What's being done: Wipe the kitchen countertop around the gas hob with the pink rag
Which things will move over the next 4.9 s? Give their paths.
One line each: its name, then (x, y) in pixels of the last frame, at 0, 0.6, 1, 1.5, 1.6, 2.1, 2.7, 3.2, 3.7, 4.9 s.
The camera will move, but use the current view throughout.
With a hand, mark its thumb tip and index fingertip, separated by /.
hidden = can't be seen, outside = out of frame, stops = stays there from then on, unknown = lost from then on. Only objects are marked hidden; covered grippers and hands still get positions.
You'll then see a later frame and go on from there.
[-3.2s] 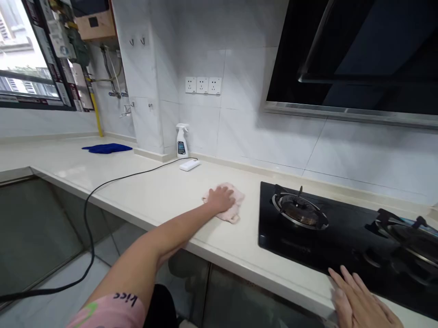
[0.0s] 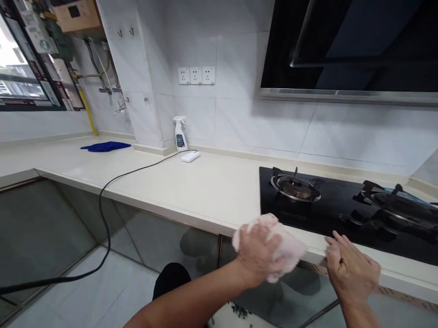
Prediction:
pink rag: (272, 246) (198, 221) (255, 232) (253, 233) (256, 231) (418, 273) (327, 232) (237, 241) (353, 297) (234, 253)
left hand: (285, 260)/(278, 240) (200, 225)/(198, 213) (254, 237)/(257, 224) (209, 205)/(210, 197) (203, 200)/(202, 198) (202, 204)/(204, 201) (204, 207)/(205, 203) (203, 208)/(205, 203) (202, 208)/(206, 203) (211, 215)/(210, 210)
right hand: (335, 248)/(328, 239) (334, 246)/(327, 239) (248, 251)/(251, 226) (223, 240)/(229, 218) (230, 240)/(235, 220) (415, 255)/(415, 252) (309, 205)/(311, 209) (220, 253)/(222, 244) (330, 268)/(345, 265) (217, 253)/(206, 244)

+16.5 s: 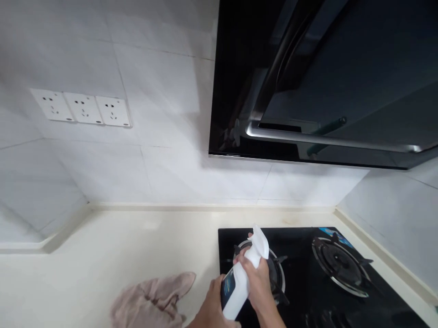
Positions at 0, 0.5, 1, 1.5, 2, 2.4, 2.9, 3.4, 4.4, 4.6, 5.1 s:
pink rag: (152, 302) (152, 302) (152, 302) (152, 302) (152, 302) (152, 302) (152, 302) (152, 302) (152, 302) (152, 302) (159, 316)
white spray bottle: (242, 278) (257, 250) (277, 228) (279, 225) (275, 228) (271, 226) (257, 230) (237, 238) (231, 252) (218, 260) (136, 240)
left hand: outside/(228, 276) (242, 292)/(241, 257) (257, 261)/(256, 235) (259, 254)/(258, 230) (257, 257)/(255, 232) (251, 257)/(249, 232) (234, 263)/(236, 238) (214, 275)/(217, 246) (220, 292)/(220, 256) (208, 298)/(210, 260) (146, 263)/(133, 249)
right hand: (241, 253)/(248, 238) (261, 231)/(270, 223) (280, 214)/(287, 212) (285, 213)/(289, 213) (283, 216)/(286, 218) (277, 215)/(279, 217) (264, 217)/(266, 219) (244, 220)/(246, 219) (237, 224)/(241, 226) (224, 237)/(227, 233) outside/(143, 315)

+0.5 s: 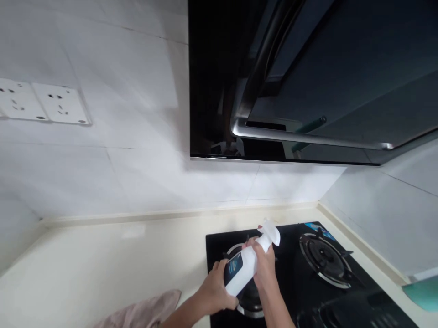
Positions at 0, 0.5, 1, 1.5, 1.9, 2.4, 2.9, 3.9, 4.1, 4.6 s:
pink rag: (140, 313) (140, 313) (140, 313) (140, 313) (140, 313) (140, 313) (140, 313) (140, 313) (140, 313) outside
white spray bottle: (248, 261) (267, 234) (268, 229) (265, 232) (261, 231) (246, 238) (226, 249) (219, 267) (204, 280) (102, 265)
left hand: (233, 308)/(231, 266) (247, 269)/(246, 240) (250, 260)/(247, 234) (247, 264)/(244, 236) (241, 265)/(238, 237) (223, 274)/(225, 246) (202, 291)/(204, 257) (208, 311)/(207, 268) (195, 320)/(197, 274) (117, 290)/(102, 274)
right hand: (251, 239)/(259, 228) (269, 217)/(276, 214) (274, 215)/(277, 214) (272, 218)/(274, 219) (266, 218)/(268, 218) (253, 222)/(255, 222) (233, 227)/(235, 225) (225, 233)/(229, 234) (210, 252)/(214, 244) outside

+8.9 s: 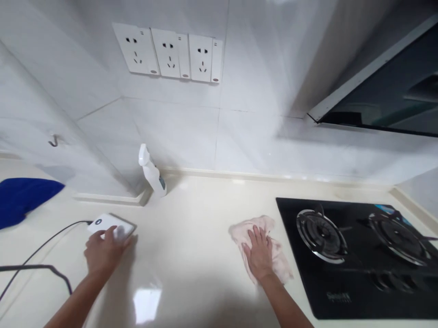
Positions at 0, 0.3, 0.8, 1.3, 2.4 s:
pink rag: (259, 248) (254, 265) (261, 263) (266, 261) (262, 254)
left hand: (131, 233)/(119, 230) (206, 259)/(206, 247) (247, 261)/(245, 253) (253, 248)/(248, 235) (216, 224)/(213, 223)
right hand: (246, 244)/(248, 232) (238, 268)/(244, 249) (260, 273)/(259, 260) (286, 243)/(262, 248) (303, 253)/(303, 249)

